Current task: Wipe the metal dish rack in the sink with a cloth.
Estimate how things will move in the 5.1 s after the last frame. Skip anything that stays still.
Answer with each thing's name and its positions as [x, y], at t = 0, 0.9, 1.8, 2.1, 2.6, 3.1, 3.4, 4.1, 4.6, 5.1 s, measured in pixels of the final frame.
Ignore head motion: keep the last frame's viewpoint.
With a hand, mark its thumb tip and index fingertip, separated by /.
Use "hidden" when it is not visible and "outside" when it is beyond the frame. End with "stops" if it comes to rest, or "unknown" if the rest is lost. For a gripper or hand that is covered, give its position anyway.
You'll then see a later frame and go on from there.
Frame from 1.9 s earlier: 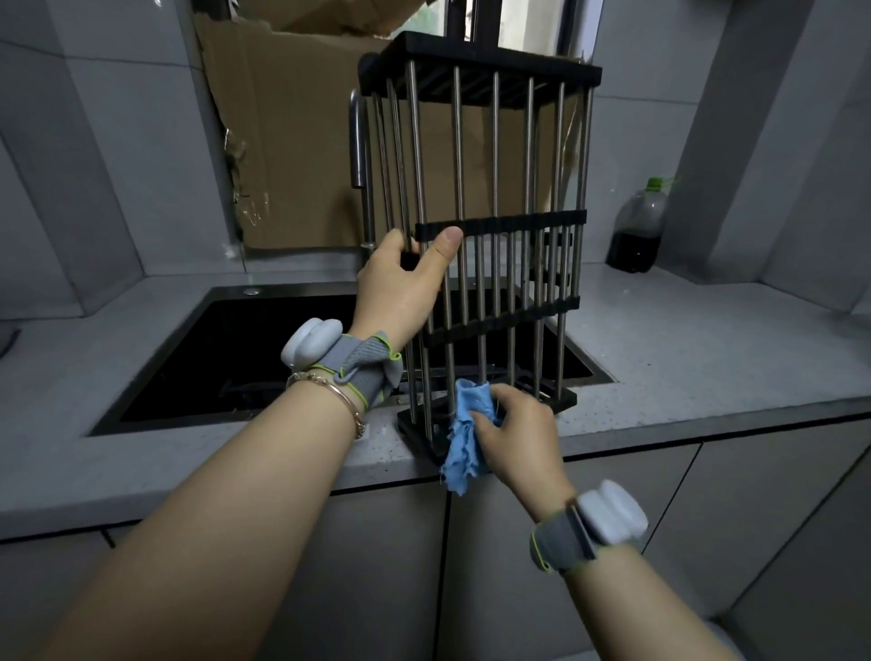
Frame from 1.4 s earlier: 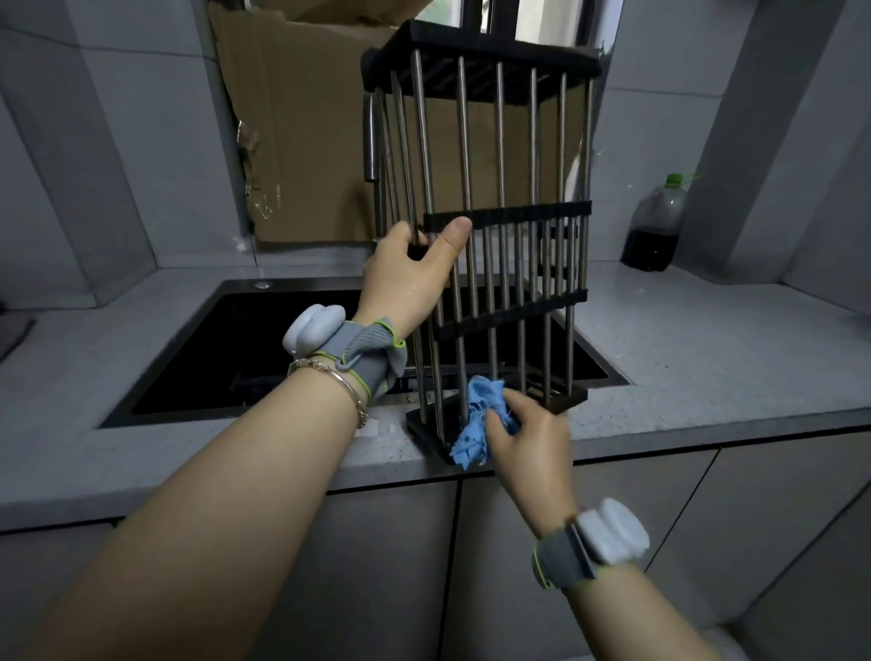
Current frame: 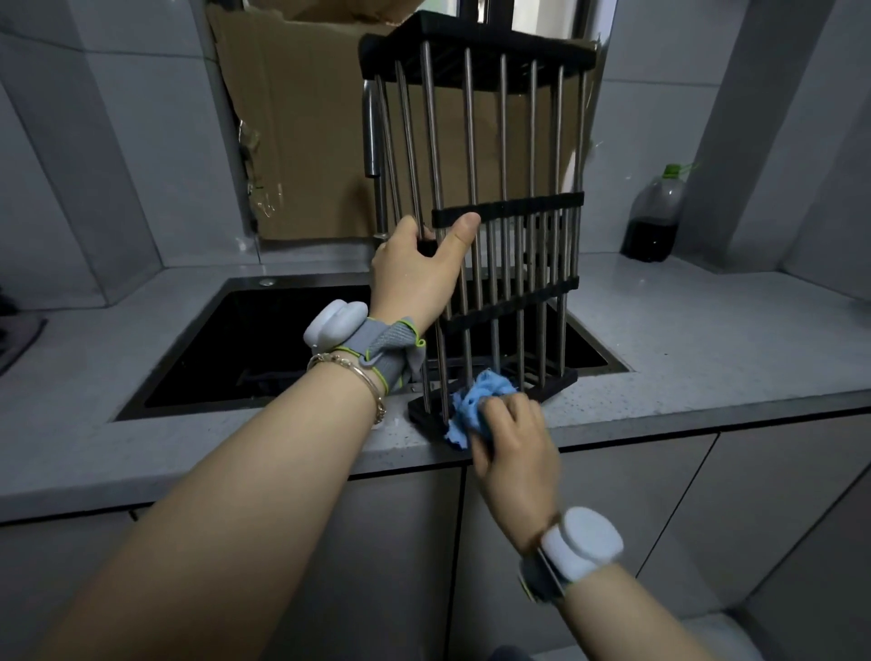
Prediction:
metal dish rack with black ends: [487, 240] [494, 243] [404, 203] [408, 228] [413, 236] [366, 227] [405, 222] [447, 220] [537, 239] [564, 265]
blue cloth: [478, 403] [521, 424] [578, 369] [592, 315] [556, 340] [590, 299] [480, 346] [531, 379] [620, 335] [672, 345]
left hand: [467, 210]/[427, 251] [467, 204]/[438, 252] [304, 205]/[322, 252] [322, 241]/[363, 265] [326, 271]/[363, 288] [282, 258]/[310, 271] [314, 234]/[338, 253] [365, 203]/[383, 244] [469, 164]/[458, 221] [487, 201]/[479, 231]
right hand: [469, 426]/[482, 412] [536, 418]/[542, 414] [585, 386]/[593, 360] [594, 301]/[593, 279] [547, 338]/[556, 349] [583, 300]/[586, 279] [478, 378]/[468, 351] [551, 382]/[544, 361] [593, 347]/[611, 335] [673, 325]/[647, 353]

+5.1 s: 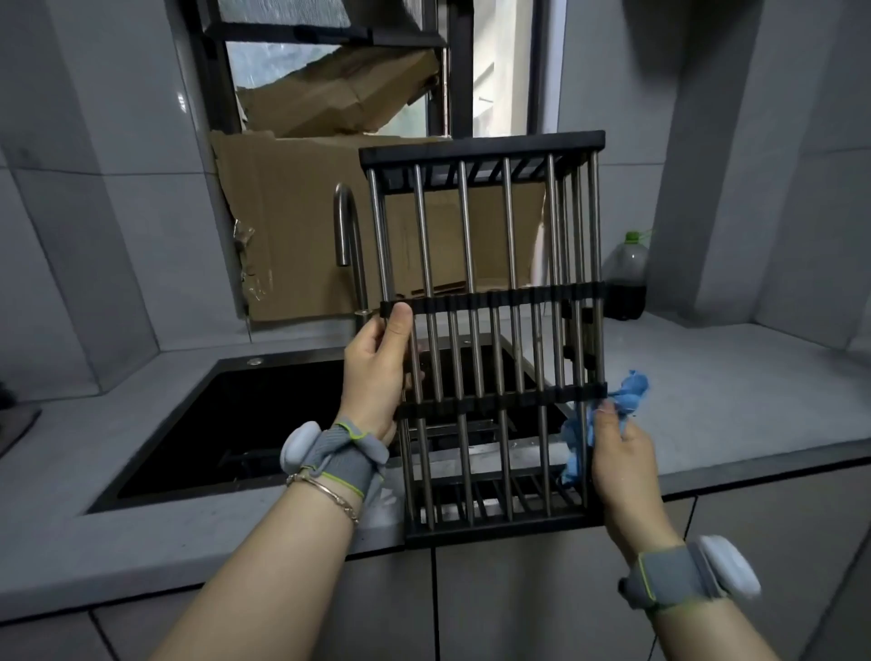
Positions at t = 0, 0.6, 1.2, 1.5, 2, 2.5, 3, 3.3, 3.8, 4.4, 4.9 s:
metal dish rack with black ends: [493, 348] [496, 345] [483, 337] [484, 308] [440, 308] [414, 305] [373, 299] [376, 288] [421, 382] [457, 456] [447, 464]
blue cloth: [606, 416] [518, 292] [581, 287] [472, 298] [536, 312] [482, 357] [546, 390] [531, 425] [546, 384] [562, 340] [535, 318]
left hand: [405, 302]/[414, 322] [437, 279]/[421, 306] [427, 270]/[408, 302] [408, 262]/[413, 311] [360, 264]/[383, 295] [332, 265]/[355, 302] [291, 284]/[306, 319] [313, 281]/[328, 313] unknown
right hand: [606, 396]/[583, 424] [529, 321]/[516, 267] [595, 311]/[585, 259] [484, 372]/[452, 316] [536, 345]/[534, 304] [504, 385]/[493, 319] [525, 412]/[544, 364] [516, 439]/[524, 407] unknown

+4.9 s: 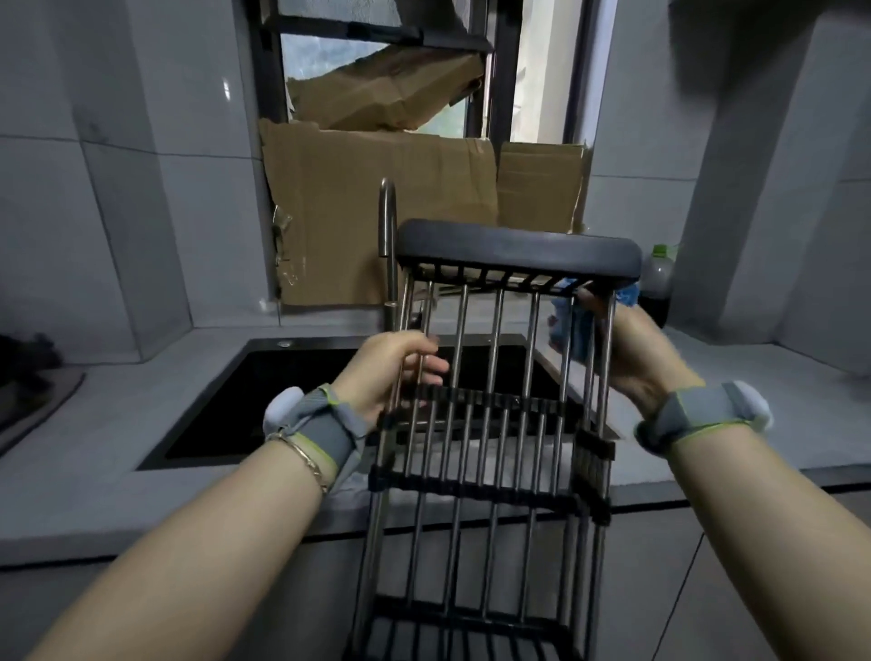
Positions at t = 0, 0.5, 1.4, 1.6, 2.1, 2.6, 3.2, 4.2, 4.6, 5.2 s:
metal dish rack with black ends: [490, 447] [531, 470] [528, 484] [508, 452] [494, 474] [375, 438] [323, 437] [183, 439] [167, 436] [145, 437]
blue cloth: [582, 316] [472, 349] [460, 433] [470, 554] [450, 418] [455, 359] [449, 368] [274, 394] [275, 374] [380, 327]
left hand: [433, 341]/[444, 347] [470, 311]/[482, 340] [440, 342]/[448, 377] [419, 327]/[432, 360] [416, 334]/[424, 370] [298, 318]/[306, 341] [221, 346]/[229, 369] [110, 361]/[90, 388] [171, 356]/[153, 370] [397, 310]/[409, 315]
right hand: [577, 294]/[579, 290] [484, 367]/[471, 302] [470, 501]/[447, 493] [483, 486]/[441, 489] [431, 435]/[444, 400] [448, 349]/[433, 331] [449, 374]/[444, 354] [246, 390]/[256, 402] [246, 345]/[271, 372] [386, 325]/[368, 313]

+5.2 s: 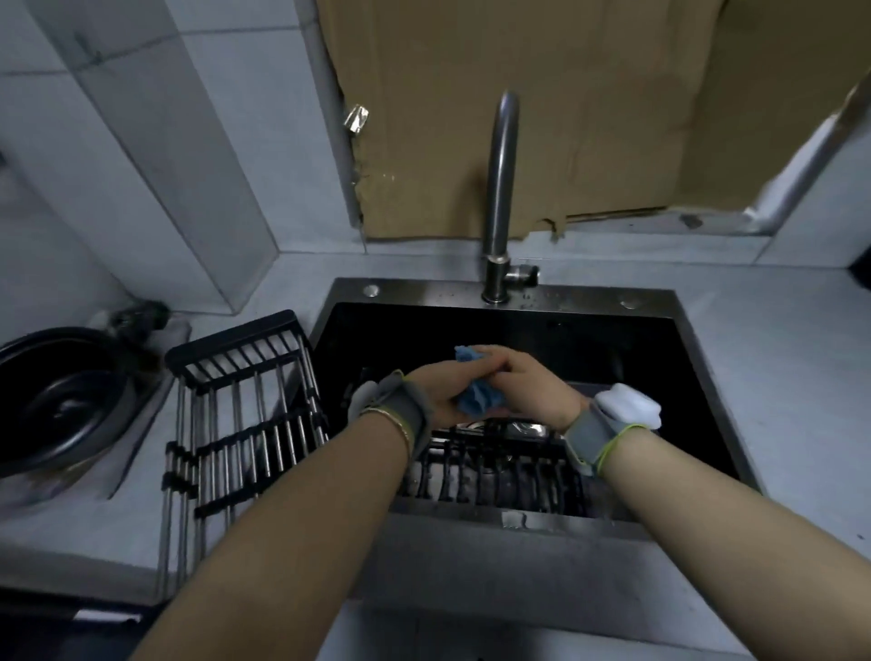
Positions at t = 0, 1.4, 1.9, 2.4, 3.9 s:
metal dish rack with black ends: [238, 470] [238, 470] [238, 470] [238, 470] [403, 358]
blue cloth: [476, 384] hidden hidden [501, 390] [499, 401]
left hand: [501, 359]/[518, 373] [520, 399]/[514, 401] [503, 390]/[500, 389] [490, 403]/[477, 392] [322, 361]/[304, 364]
right hand: [484, 384]/[462, 350] [549, 411]/[549, 417] [519, 418]/[521, 424] [493, 391]/[500, 394] [488, 356]/[492, 367]

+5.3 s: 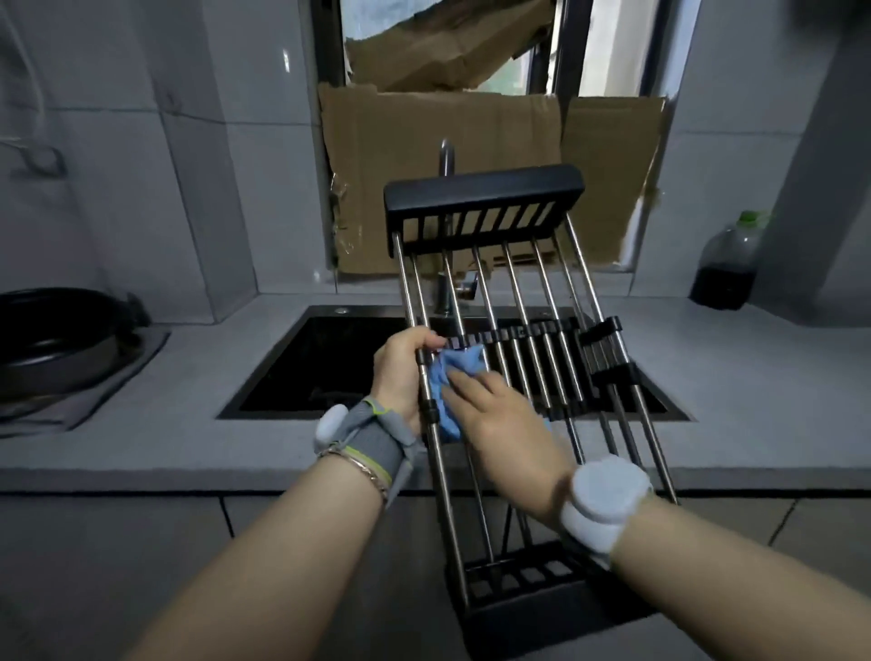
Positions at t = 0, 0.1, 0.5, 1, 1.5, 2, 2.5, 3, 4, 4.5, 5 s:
metal dish rack with black ends: [524, 375] [511, 398] [567, 450] [569, 478] [533, 498] [534, 487] [516, 459] [474, 391] [404, 345] [407, 346] [425, 343]
blue cloth: [455, 382] [456, 441] [506, 418] [549, 314] [494, 353] [509, 295] [517, 278] [577, 304] [559, 379] [564, 382] [482, 515]
left hand: [442, 342]/[441, 351] [435, 362]/[441, 372] [486, 383]/[496, 391] [482, 397]/[484, 412] [468, 407]/[459, 417] [453, 405]/[448, 416] [440, 383]/[431, 393] [403, 333]/[391, 336] [335, 331]/[313, 344] [339, 331]/[318, 339] [359, 317]/[338, 329]
right hand: [470, 431]/[448, 410] [473, 471]/[447, 464] [460, 444]/[459, 361] [562, 318]/[570, 283] [523, 380]/[501, 348] [554, 329]/[524, 294] [551, 295]/[533, 264] [588, 300]/[566, 271] [568, 396]/[554, 370] [570, 384]/[553, 369] [479, 503]/[455, 487]

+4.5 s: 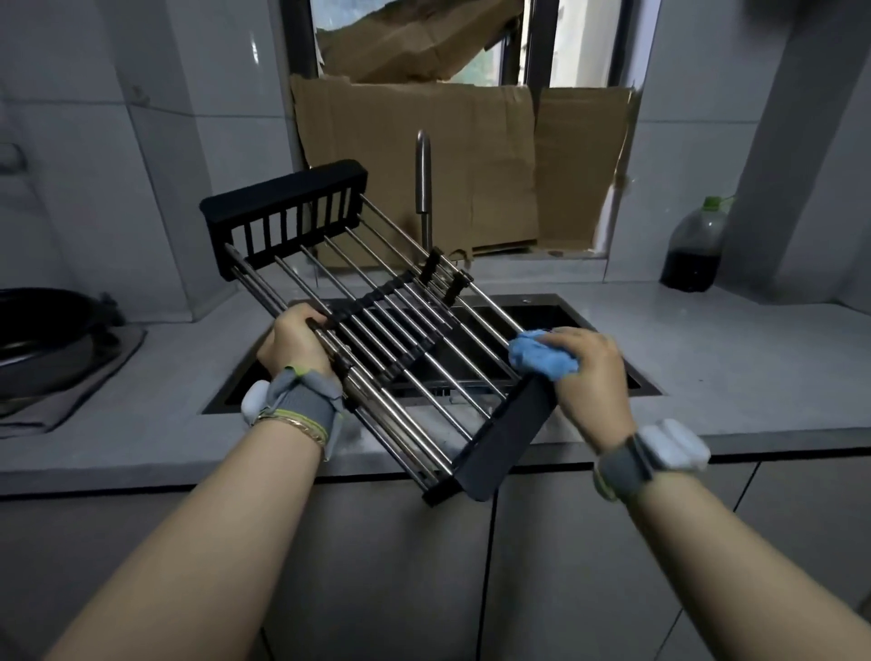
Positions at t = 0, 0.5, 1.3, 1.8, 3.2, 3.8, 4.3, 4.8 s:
metal dish rack with black ends: [392, 327] [409, 323] [452, 302] [483, 307] [396, 263] [392, 256] [412, 270] [426, 279]
blue cloth: [540, 356] [469, 479] [442, 428] [439, 422] [546, 348] [442, 387] [473, 400] [440, 408]
left hand: [325, 315]/[305, 324] [345, 299]/[324, 313] [396, 273]/[383, 287] [399, 296]/[395, 287] [347, 243]/[339, 241] [333, 250]/[332, 243] [335, 257]/[335, 237] [349, 272]/[350, 249]
right hand: [546, 356]/[530, 344] [466, 468]/[443, 456] [409, 369]/[400, 405] [428, 393]/[420, 398] [570, 324]/[556, 321] [402, 412]/[383, 413] [491, 364]/[482, 362] [434, 407]/[440, 373]

